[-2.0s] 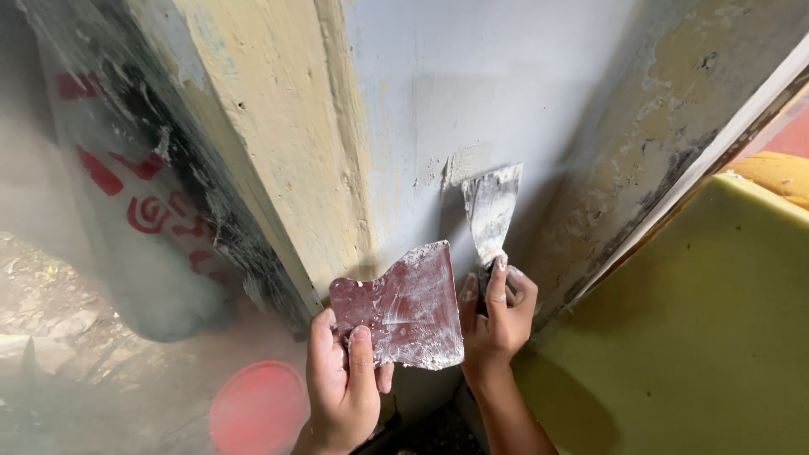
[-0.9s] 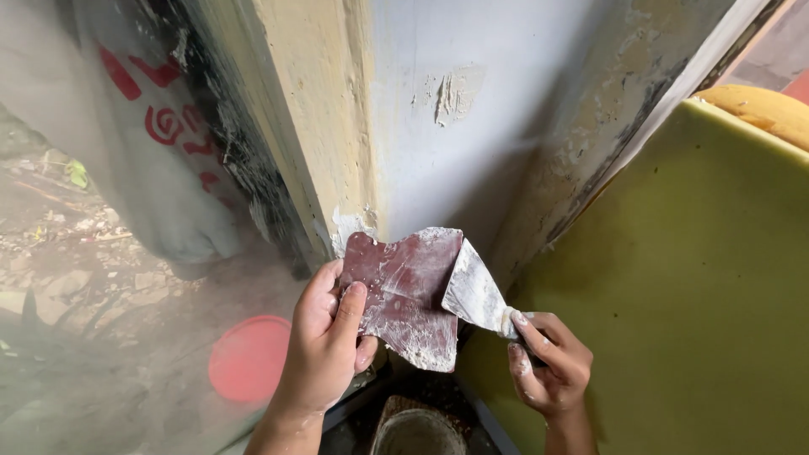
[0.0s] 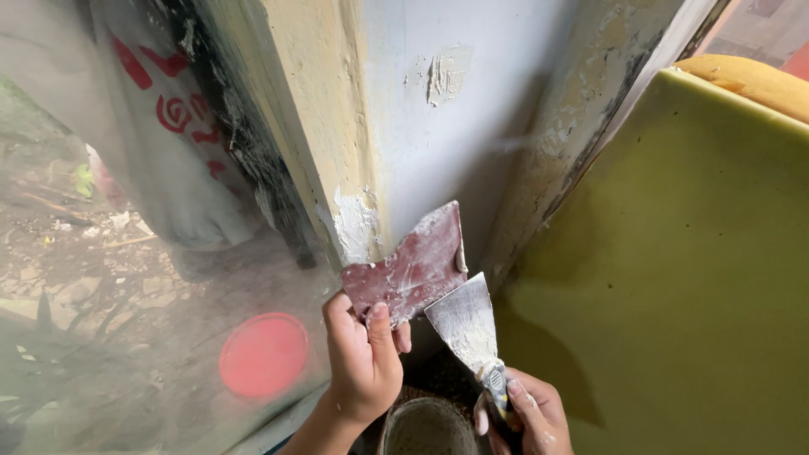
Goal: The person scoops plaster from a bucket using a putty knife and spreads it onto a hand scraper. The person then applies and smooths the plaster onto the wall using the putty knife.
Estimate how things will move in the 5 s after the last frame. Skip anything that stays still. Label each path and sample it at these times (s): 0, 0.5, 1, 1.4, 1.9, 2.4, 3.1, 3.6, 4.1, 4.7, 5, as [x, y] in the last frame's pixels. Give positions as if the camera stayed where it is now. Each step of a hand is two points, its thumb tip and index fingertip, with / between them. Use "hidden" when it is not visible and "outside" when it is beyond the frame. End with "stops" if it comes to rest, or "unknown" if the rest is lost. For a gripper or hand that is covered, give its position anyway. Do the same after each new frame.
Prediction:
maroon plaster-stained hand scraper: [410, 270] [409, 300] [393, 244] [390, 231] [389, 221] [387, 221] [386, 224] [385, 226] [384, 228] [393, 234] [419, 258]
metal putty knife with dark handle: [477, 348] [469, 313] [482, 162] [455, 138] [451, 152] [455, 159] [456, 125] [458, 135] [474, 127] [479, 215] [472, 256]
left hand: [385, 311]/[377, 292] [398, 317]/[393, 302] [361, 265]/[358, 252] [356, 252]/[353, 233] [357, 237]/[356, 224] [353, 238]/[349, 223] [353, 242]/[347, 223] [352, 244]/[345, 227] [351, 246]/[343, 226] [357, 246]/[357, 230] [383, 258]/[385, 243]
right hand: [515, 381]/[480, 376] [502, 338]/[463, 342] [477, 203]/[499, 175] [451, 183]/[470, 158] [448, 194]/[462, 166] [453, 197]/[471, 168] [457, 177]/[473, 143] [455, 175]/[474, 141] [477, 174]/[495, 137] [500, 258]/[489, 225] [497, 292]/[500, 262]

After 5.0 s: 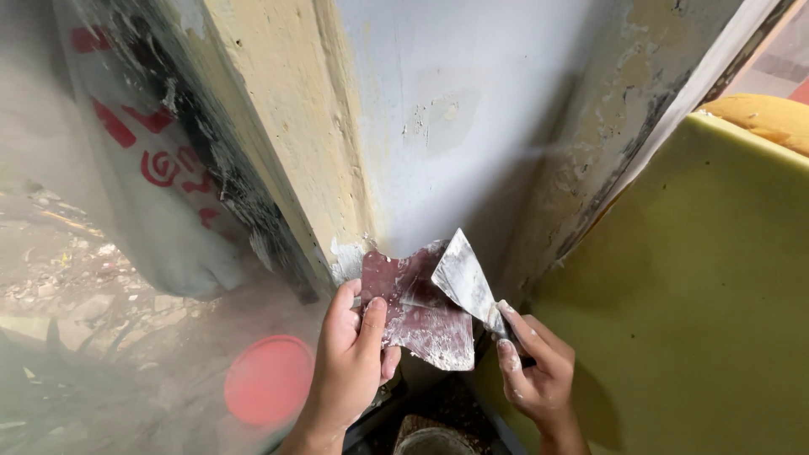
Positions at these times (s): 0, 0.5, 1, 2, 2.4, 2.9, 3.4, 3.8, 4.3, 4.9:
maroon plaster-stained hand scraper: [418, 302] [425, 351] [401, 340] [447, 361] [421, 340] [416, 263] [408, 250] [405, 248] [405, 242] [418, 225]
metal putty knife with dark handle: [478, 297] [541, 378] [543, 373] [490, 400] [543, 305] [489, 181] [482, 175] [476, 174] [475, 166] [481, 169]
left hand: [380, 303]/[385, 283] [377, 345]/[389, 325] [350, 348]/[348, 318] [425, 400]/[413, 383] [394, 372]/[378, 350] [389, 286]/[381, 271] [382, 272]/[372, 254] [379, 269]/[367, 250] [380, 263]/[372, 247] [388, 241]/[378, 223]
right hand: [503, 338]/[507, 305] [571, 417]/[573, 381] [574, 422]/[559, 385] [528, 423]/[486, 429] [564, 354]/[542, 326] [485, 226]/[504, 205] [476, 216]/[493, 197] [471, 213]/[489, 194] [472, 209]/[490, 192] [479, 212]/[494, 190]

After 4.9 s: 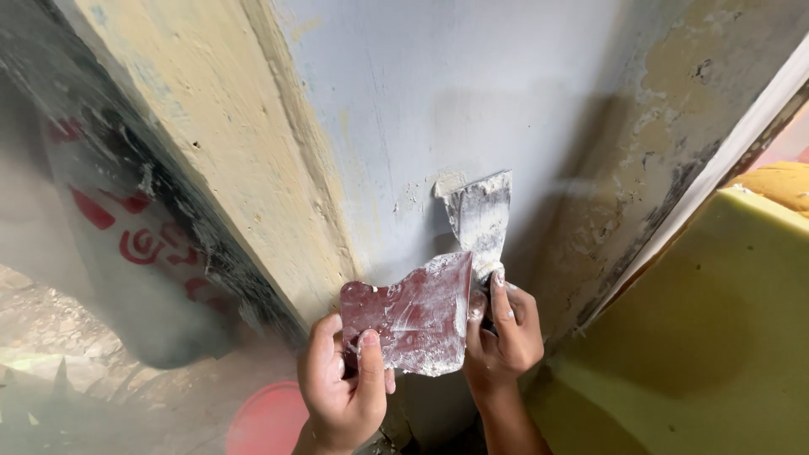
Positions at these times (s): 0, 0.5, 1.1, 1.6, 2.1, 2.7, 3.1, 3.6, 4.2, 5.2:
maroon plaster-stained hand scraper: [411, 317] [411, 322] [411, 326] [409, 341] [398, 405] [438, 403] [427, 408] [404, 360] [403, 341] [396, 340]
metal putty knife with dark handle: [484, 245] [482, 228] [499, 228] [477, 322] [511, 403] outside [517, 408] [482, 253] [478, 243] [485, 258]
left hand: [377, 337]/[367, 315] [376, 340]/[371, 320] [372, 344]/[365, 321] [367, 355]/[355, 316] [345, 401]/[358, 379] [407, 453]/[397, 434] [400, 435]/[392, 419] [374, 392]/[365, 371] [374, 370]/[366, 347] [367, 370]/[352, 347]
right hand: [484, 290]/[498, 273] [485, 283]/[503, 259] [509, 285]/[523, 260] [505, 365]/[511, 338] [550, 446]/[552, 421] outside [546, 452]/[507, 428] [477, 297]/[499, 282] [476, 289]/[497, 269] [478, 299]/[500, 282]

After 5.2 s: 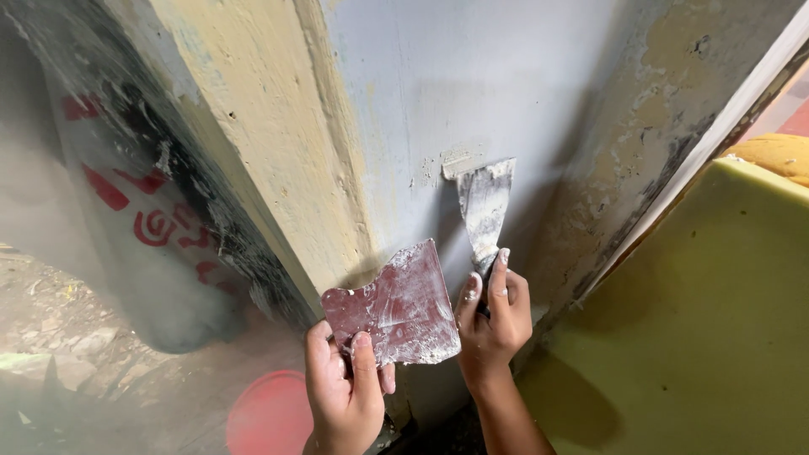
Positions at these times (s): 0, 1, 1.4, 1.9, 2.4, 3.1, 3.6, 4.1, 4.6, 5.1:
maroon plaster-stained hand scraper: [397, 310] [397, 301] [397, 303] [388, 310] [417, 346] [428, 439] [405, 380] [442, 406] [410, 365] [396, 320]
metal putty knife with dark handle: [484, 227] [473, 205] [475, 210] [478, 229] [495, 336] [522, 439] outside [473, 446] [519, 314] [471, 217]
left hand: [367, 340]/[352, 317] [363, 334]/[351, 312] [363, 334]/[352, 314] [357, 341]/[345, 322] [380, 362]/[370, 333] [384, 423]/[395, 397] [377, 422]/[372, 407] [408, 453]/[411, 431] [384, 397]/[375, 381] [368, 351]/[357, 331]
right hand: [477, 269]/[500, 250] [468, 256]/[493, 235] [475, 263]/[499, 240] [474, 276]/[497, 247] [519, 381]/[512, 346] outside/[567, 449] outside outside [523, 364]/[509, 336] [460, 260]/[481, 245]

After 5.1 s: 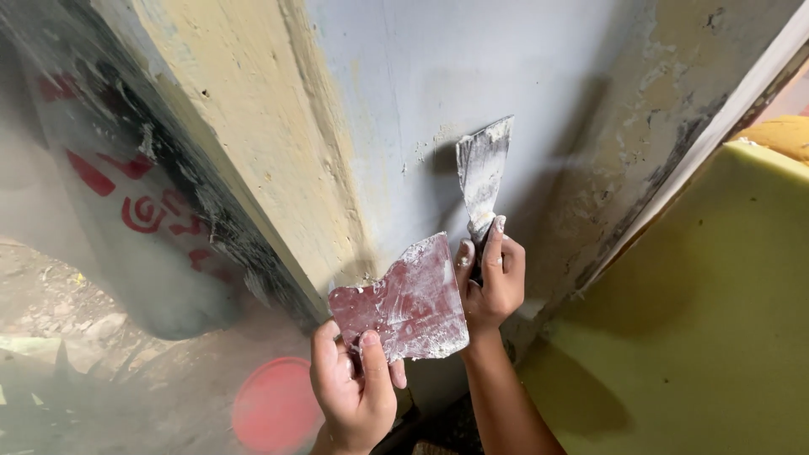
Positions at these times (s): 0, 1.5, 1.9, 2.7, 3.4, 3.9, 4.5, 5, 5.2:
maroon plaster-stained hand scraper: [404, 303] [400, 296] [417, 300] [410, 363] [444, 421] [409, 341] [404, 313] [416, 275] [414, 268]
metal putty knife with dark handle: [482, 193] [474, 196] [486, 285] [564, 416] [508, 402] [515, 224] [495, 201] [483, 183] [481, 201]
left hand: [376, 337]/[364, 316] [368, 329]/[351, 307] [382, 328]/[378, 302] [371, 405]/[374, 380] [422, 434]/[419, 429] [370, 371]/[374, 355] [366, 342]/[370, 324] [379, 301]/[380, 286] [373, 294]/[369, 271]
right hand: [470, 239]/[493, 223] [469, 236]/[490, 219] [509, 316]/[520, 288] outside/[563, 441] [549, 427]/[506, 442] [507, 265]/[535, 242] [490, 244]/[512, 225] [480, 231]/[503, 214] [479, 237]/[502, 217]

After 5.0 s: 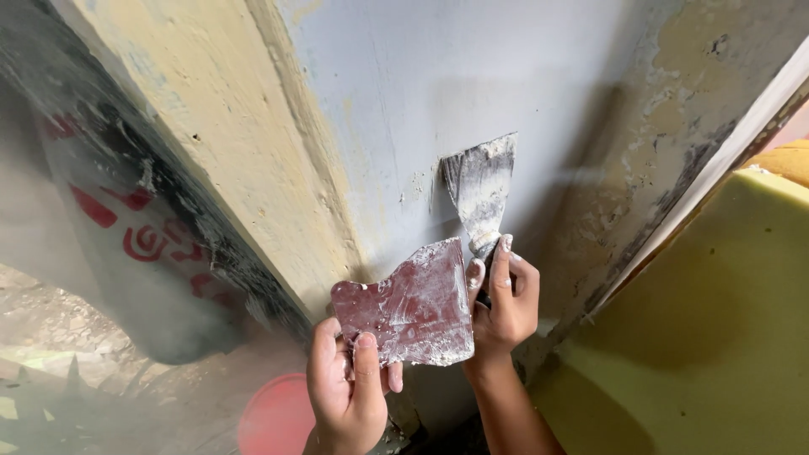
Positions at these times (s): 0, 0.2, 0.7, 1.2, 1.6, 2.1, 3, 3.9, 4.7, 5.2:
maroon plaster-stained hand scraper: [410, 310] [408, 302] [411, 291] [406, 297] [402, 303] [394, 309] [394, 315] [418, 347] [416, 425] [487, 437]
metal putty knife with dark handle: [482, 212] [479, 232] [493, 220] [498, 211] [500, 219] [490, 205] [488, 212] [496, 332] [551, 435] outside
left hand: [370, 338]/[372, 321] [364, 330]/[362, 305] [369, 318]/[371, 294] [362, 324]/[364, 300] [357, 330]/[360, 307] [348, 339]/[349, 313] [351, 344]/[350, 318] [372, 358]/[380, 338] [363, 432]/[369, 409] outside
right hand: [479, 262]/[502, 245] [477, 268]/[501, 249] [490, 261]/[513, 240] [493, 258]/[514, 237] [497, 266]/[522, 243] [487, 256]/[512, 235] [491, 261]/[512, 238] [518, 376]/[527, 344] outside/[581, 454] outside

